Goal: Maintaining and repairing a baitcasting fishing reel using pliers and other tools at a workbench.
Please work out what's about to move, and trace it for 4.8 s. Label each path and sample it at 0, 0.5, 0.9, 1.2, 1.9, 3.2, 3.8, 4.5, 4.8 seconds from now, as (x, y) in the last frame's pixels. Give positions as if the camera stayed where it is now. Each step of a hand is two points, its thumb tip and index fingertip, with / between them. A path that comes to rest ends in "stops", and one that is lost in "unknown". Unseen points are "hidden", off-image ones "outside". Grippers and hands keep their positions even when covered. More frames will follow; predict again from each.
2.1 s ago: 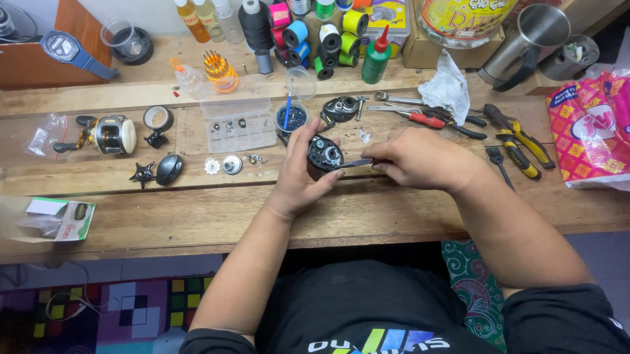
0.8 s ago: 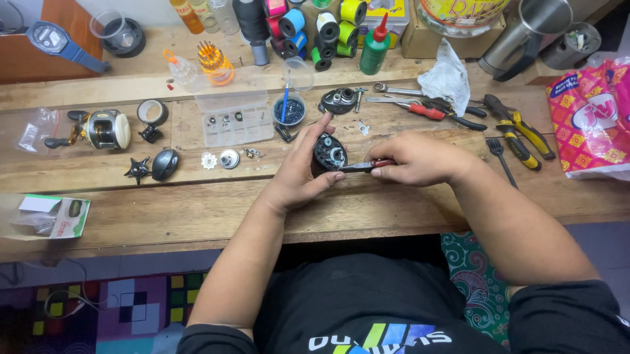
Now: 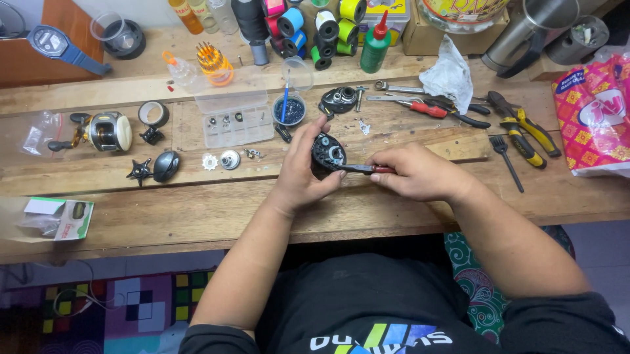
red-handled needle-nose pliers: (372, 169) (372, 169) (378, 171) (379, 170) (370, 172) (363, 174) stops
left hand: (344, 171)/(321, 116) (346, 172)/(327, 126) (343, 171)/(329, 123) (342, 170)/(329, 132) (344, 162)/(324, 133) (342, 155)/(322, 133) (340, 157)/(315, 132) stops
right hand: (371, 178)/(381, 179) (373, 177)/(383, 180) (377, 177)/(384, 183) (377, 177)/(384, 182) (371, 182)/(369, 183) stops

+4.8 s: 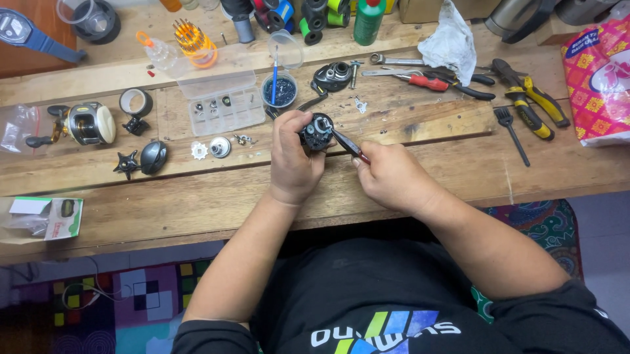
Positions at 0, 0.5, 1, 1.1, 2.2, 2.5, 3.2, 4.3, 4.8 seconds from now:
black baitcasting reel body: (317, 133) (317, 131) (320, 136) (320, 138) (331, 148) (332, 147) (334, 147) stops
red-handled needle-nose pliers: (358, 153) (365, 153) (367, 159) (369, 162) (380, 167) (380, 167) (381, 168) (378, 166) (377, 164)
left hand: (337, 139)/(307, 115) (338, 139)/(309, 106) (336, 148)/(308, 99) (335, 153)/(312, 99) (342, 170)/(334, 108) (343, 167)/(332, 106) (345, 168)/(334, 109) (346, 159)/(323, 105) (347, 156)/(321, 104)
right hand: (358, 162)/(366, 167) (365, 161)/(370, 166) (368, 167)/(374, 175) (372, 169)/(374, 178) (382, 175)/(381, 179) (382, 175)/(387, 178) (378, 176)/(386, 181) (374, 176)/(386, 185) (374, 175)/(383, 185)

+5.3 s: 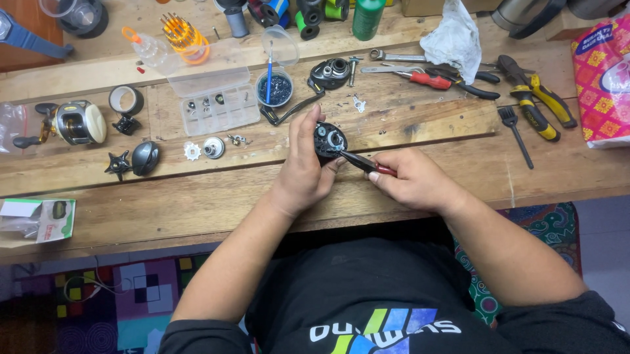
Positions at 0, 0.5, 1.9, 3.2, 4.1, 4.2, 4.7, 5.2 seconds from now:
black baitcasting reel body: (330, 143) (330, 142) (323, 141) (332, 151) (335, 156) stops
left hand: (344, 156)/(316, 107) (346, 157)/(315, 106) (334, 159)/(314, 102) (324, 160)/(343, 121) (328, 163)/(349, 129) stops
right hand: (371, 174)/(380, 185) (370, 177)/(372, 183) (369, 177)/(382, 185) (389, 156)/(372, 142) (378, 156)/(362, 146) stops

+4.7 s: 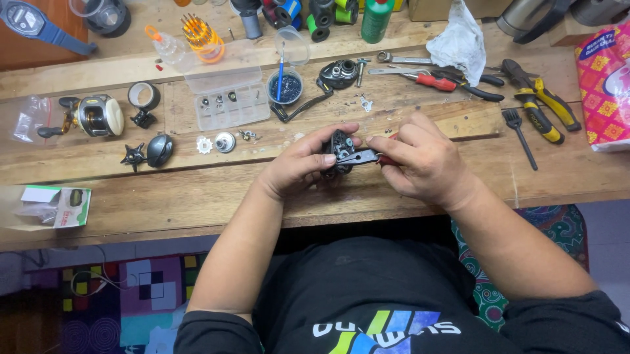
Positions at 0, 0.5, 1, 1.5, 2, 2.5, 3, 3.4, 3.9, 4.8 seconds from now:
left hand: (333, 159)/(352, 128) (334, 155)/(352, 129) (333, 154)/(350, 129) (332, 158)/(350, 132) (333, 156)/(351, 130) (336, 172)/(349, 130) (351, 181)/(345, 133) (352, 178)/(342, 131) (351, 175)/(335, 131) (352, 176)/(343, 133)
right hand: (381, 153)/(368, 143) (381, 153)/(368, 142) (379, 154)/(365, 142) (363, 160)/(369, 143) (363, 164)/(372, 146) (363, 166)/(373, 152) (365, 171)/(374, 156) (366, 171)/(375, 155) stops

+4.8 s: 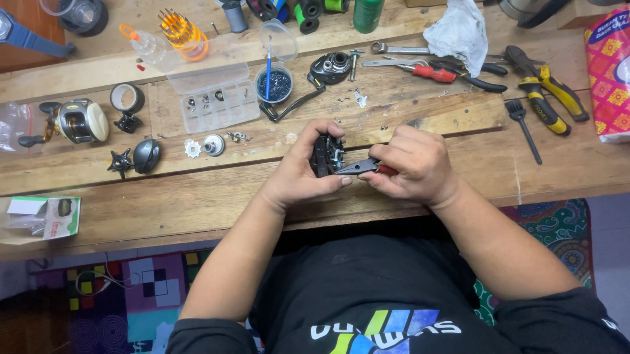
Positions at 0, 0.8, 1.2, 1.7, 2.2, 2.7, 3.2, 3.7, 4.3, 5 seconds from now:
black baitcasting reel body: (327, 156) (327, 156) (328, 156) (330, 156) (332, 157) (336, 158) (339, 160) stops
left hand: (346, 179)/(336, 133) (349, 177)/(337, 134) (347, 175)/(339, 135) (353, 180)/(341, 133) (354, 180)/(344, 132) (358, 181)/(351, 134) (359, 180)/(357, 133) (361, 183)/(360, 132) (363, 187)/(358, 134) (363, 189)/(358, 136)

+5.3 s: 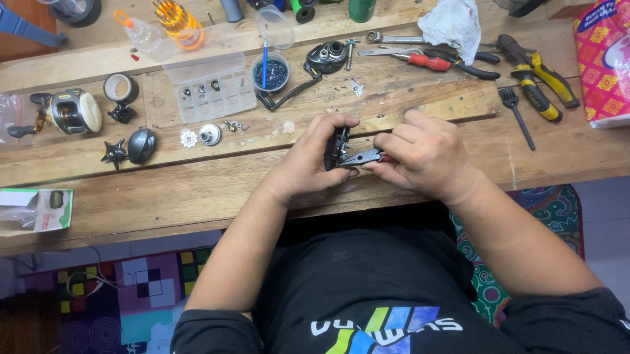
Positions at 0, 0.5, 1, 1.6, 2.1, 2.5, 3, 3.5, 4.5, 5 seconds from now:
black baitcasting reel body: (337, 148) (339, 148) (342, 138) (341, 134) (337, 133) (336, 132) (336, 133) (330, 130) (329, 131) (326, 125)
red-handled needle-nose pliers: (381, 154) (384, 156) (385, 150) (383, 149) (380, 149) (379, 148) (377, 147) (372, 146) (373, 138) (369, 145)
left hand: (354, 174)/(354, 121) (346, 170)/(348, 122) (343, 160)/(344, 109) (340, 155)/(346, 121) (337, 152)/(345, 126) (337, 151)/(346, 126) (335, 150)/(345, 126) (318, 137)/(331, 118) (313, 133)/(329, 117) (322, 141)/(330, 117)
right hand: (365, 159)/(378, 143) (369, 160)/(381, 147) (371, 158)/(380, 145) (368, 154)/(376, 146) (365, 153)/(372, 146) (365, 154)/(370, 147) (365, 152)/(370, 145) (360, 153)/(362, 144) (363, 144)/(365, 132) (365, 150)/(362, 143)

